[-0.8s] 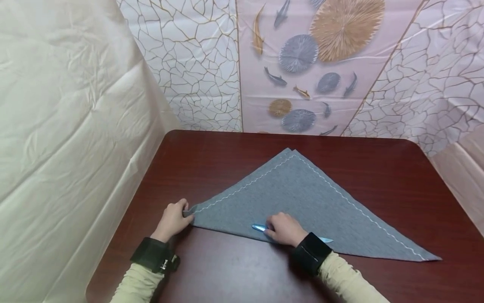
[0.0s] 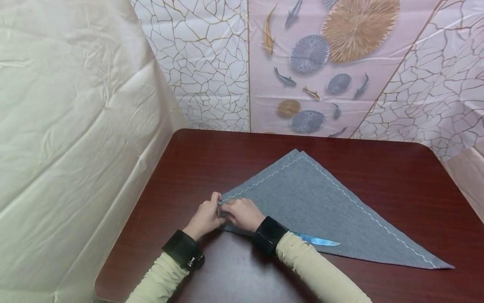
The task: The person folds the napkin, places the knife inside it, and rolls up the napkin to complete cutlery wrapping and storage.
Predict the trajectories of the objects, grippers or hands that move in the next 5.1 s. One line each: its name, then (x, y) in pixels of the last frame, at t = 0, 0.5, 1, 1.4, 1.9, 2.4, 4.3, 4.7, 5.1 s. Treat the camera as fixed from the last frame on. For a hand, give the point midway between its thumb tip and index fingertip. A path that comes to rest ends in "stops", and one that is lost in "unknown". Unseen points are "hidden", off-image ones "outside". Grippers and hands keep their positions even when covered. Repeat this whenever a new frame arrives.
left hand: (228, 209) (223, 217) (237, 220) (248, 223) (262, 226) (269, 232) (277, 239) (278, 239) (305, 228)
right hand: (231, 212) (245, 208) (272, 205) (298, 205) (334, 219) (354, 233) unknown

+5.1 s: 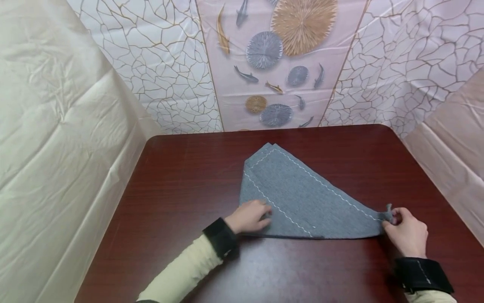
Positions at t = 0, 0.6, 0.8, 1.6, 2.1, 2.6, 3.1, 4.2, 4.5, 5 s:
gray cloth napkin with white stitching: (287, 199) (284, 192) (285, 192) (284, 188) (286, 192) (284, 194) (280, 194) (276, 194) stops
left hand: (277, 218) (344, 203) (346, 206) (316, 200) (296, 195) (282, 197) (264, 201) (248, 216) (244, 221) (239, 227)
right hand: (391, 218) (359, 214) (357, 215) (353, 222) (346, 222) (340, 223) (331, 223) (323, 226) (321, 226) (316, 232)

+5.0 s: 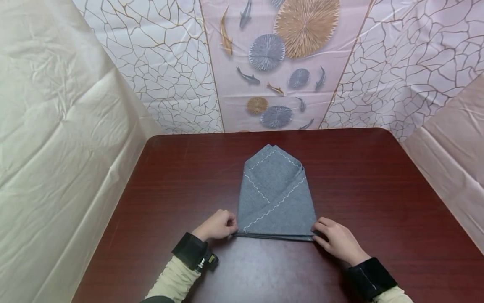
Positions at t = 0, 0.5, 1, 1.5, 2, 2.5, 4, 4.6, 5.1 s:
left hand: (239, 228) (240, 227) (255, 231) (257, 225) (254, 216) (254, 208) (253, 209) (253, 209) (253, 216)
right hand: (316, 234) (316, 240) (308, 235) (309, 230) (309, 219) (307, 216) (305, 216) (306, 216) (310, 224)

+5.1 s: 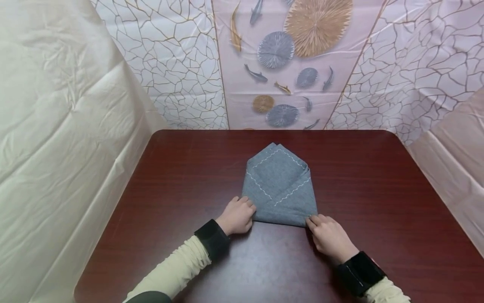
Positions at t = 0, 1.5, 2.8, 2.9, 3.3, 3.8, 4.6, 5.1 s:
right hand: (314, 224) (310, 224) (310, 212) (310, 212) (310, 212) (310, 213) (312, 218) (313, 216)

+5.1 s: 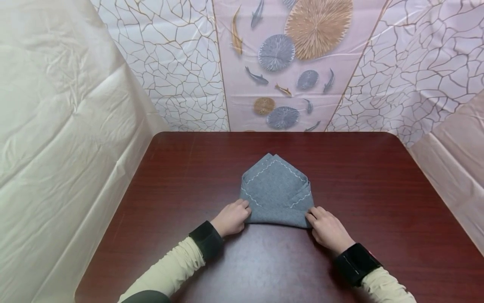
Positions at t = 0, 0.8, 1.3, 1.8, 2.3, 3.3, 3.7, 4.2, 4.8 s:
gray cloth napkin with white stitching: (276, 195) (275, 198) (276, 203) (276, 203) (276, 202) (276, 202) (276, 202) (275, 202) (276, 208)
left hand: (248, 216) (249, 217) (249, 211) (247, 204) (245, 205) (249, 214) stops
right hand: (314, 219) (315, 220) (317, 217) (317, 208) (317, 209) (314, 219) (316, 218) (315, 218) (317, 223)

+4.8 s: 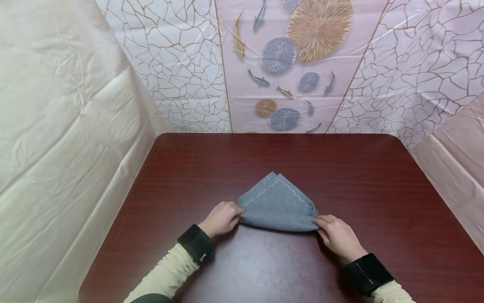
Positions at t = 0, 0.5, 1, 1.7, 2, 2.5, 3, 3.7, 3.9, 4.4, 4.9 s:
gray cloth napkin with white stitching: (278, 208) (276, 214) (275, 211) (276, 210) (276, 210) (276, 210) (276, 210) (276, 210) (276, 211) (274, 219) (274, 211)
left hand: (247, 214) (246, 216) (242, 204) (260, 217) (258, 215) (255, 211) (253, 211) (253, 212) (252, 212) (246, 215) (247, 201)
right hand: (318, 224) (318, 221) (317, 209) (308, 216) (308, 217) (311, 216) (311, 216) (311, 216) (311, 218) (314, 225) (315, 203)

